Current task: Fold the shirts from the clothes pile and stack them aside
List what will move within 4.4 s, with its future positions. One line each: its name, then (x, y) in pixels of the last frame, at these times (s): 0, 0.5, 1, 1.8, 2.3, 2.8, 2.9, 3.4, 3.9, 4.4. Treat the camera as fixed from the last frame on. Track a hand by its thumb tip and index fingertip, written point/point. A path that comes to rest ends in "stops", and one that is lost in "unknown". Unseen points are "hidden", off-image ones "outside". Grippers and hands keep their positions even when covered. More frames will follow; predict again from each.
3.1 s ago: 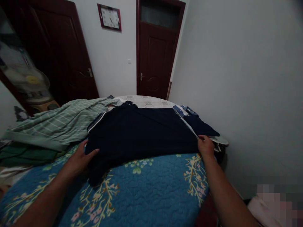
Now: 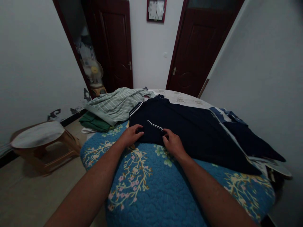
navy polo shirt with white trim: (182, 129) (183, 129) (183, 129) (177, 128) (176, 128) (173, 127) (175, 128) (176, 130) (176, 130) (173, 133)
left hand: (144, 132)/(143, 128) (132, 125)/(132, 126) (134, 129)/(129, 122) (140, 135)/(137, 126) (148, 140)/(145, 126) unknown
right hand: (164, 136)/(163, 129) (164, 140)/(162, 131) (163, 141)/(163, 133) (157, 146)/(154, 136) (234, 150)/(238, 149) (244, 159)/(249, 163) (243, 159)/(246, 163) (253, 166)/(253, 170) (234, 145)/(233, 142) (193, 124)/(192, 122)

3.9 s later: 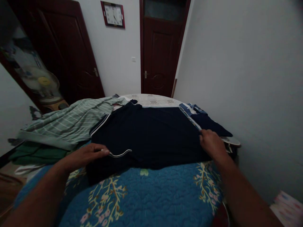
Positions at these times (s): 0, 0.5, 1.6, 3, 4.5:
left hand: (109, 152)/(107, 155) (132, 135)/(134, 130) (134, 138)/(131, 130) (129, 134)/(127, 128) (124, 132)/(119, 127)
right hand: (200, 136)/(198, 133) (166, 124)/(166, 122) (170, 112)/(171, 113) (135, 136)/(133, 130) (177, 122)/(180, 119)

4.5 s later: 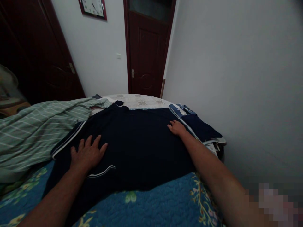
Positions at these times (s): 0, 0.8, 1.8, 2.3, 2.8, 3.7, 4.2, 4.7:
navy polo shirt with white trim: (136, 146) (137, 147) (137, 145) (138, 142) (135, 142) (137, 148) (140, 138) (138, 130)
left hand: (106, 143)/(99, 136) (106, 144)/(99, 136) (106, 161)/(107, 149) (81, 186)/(91, 169) unknown
right hand: (168, 125)/(171, 122) (165, 116)/(167, 115) (144, 160)/(146, 146) (170, 152)/(172, 142) (197, 155)/(200, 147) (209, 159)/(204, 155) (197, 130)/(195, 132) unknown

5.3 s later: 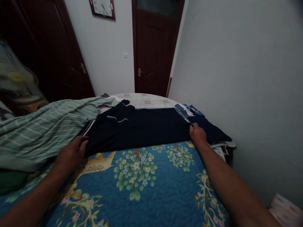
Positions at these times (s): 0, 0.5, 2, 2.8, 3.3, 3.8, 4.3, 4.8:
navy polo shirt with white trim: (144, 127) (144, 128) (140, 144) (143, 149) (144, 150) (145, 151) (143, 149) (142, 147)
right hand: (191, 127)/(193, 127) (190, 127)/(191, 127) (194, 131)/(193, 130) (179, 119)/(181, 119) (179, 118)/(181, 118) (180, 115)/(181, 115) (165, 131)/(166, 125) (172, 130)/(172, 127)

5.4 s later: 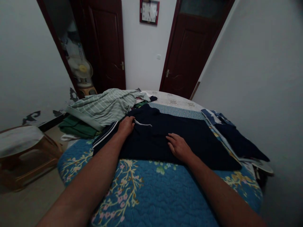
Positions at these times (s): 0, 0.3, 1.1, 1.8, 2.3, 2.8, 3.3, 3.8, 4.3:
left hand: (133, 122)/(134, 118) (132, 122)/(130, 118) (160, 151)/(159, 138) (136, 147)/(130, 134) (126, 145)/(119, 135) (125, 152)/(130, 149) (136, 125)/(131, 117) (134, 121)/(133, 120) (133, 120)/(133, 117)
right hand: (169, 143)/(165, 137) (164, 145)/(160, 137) (168, 148)/(169, 137) (206, 144)/(212, 141) (208, 144)/(214, 145) (206, 145)/(209, 140) stops

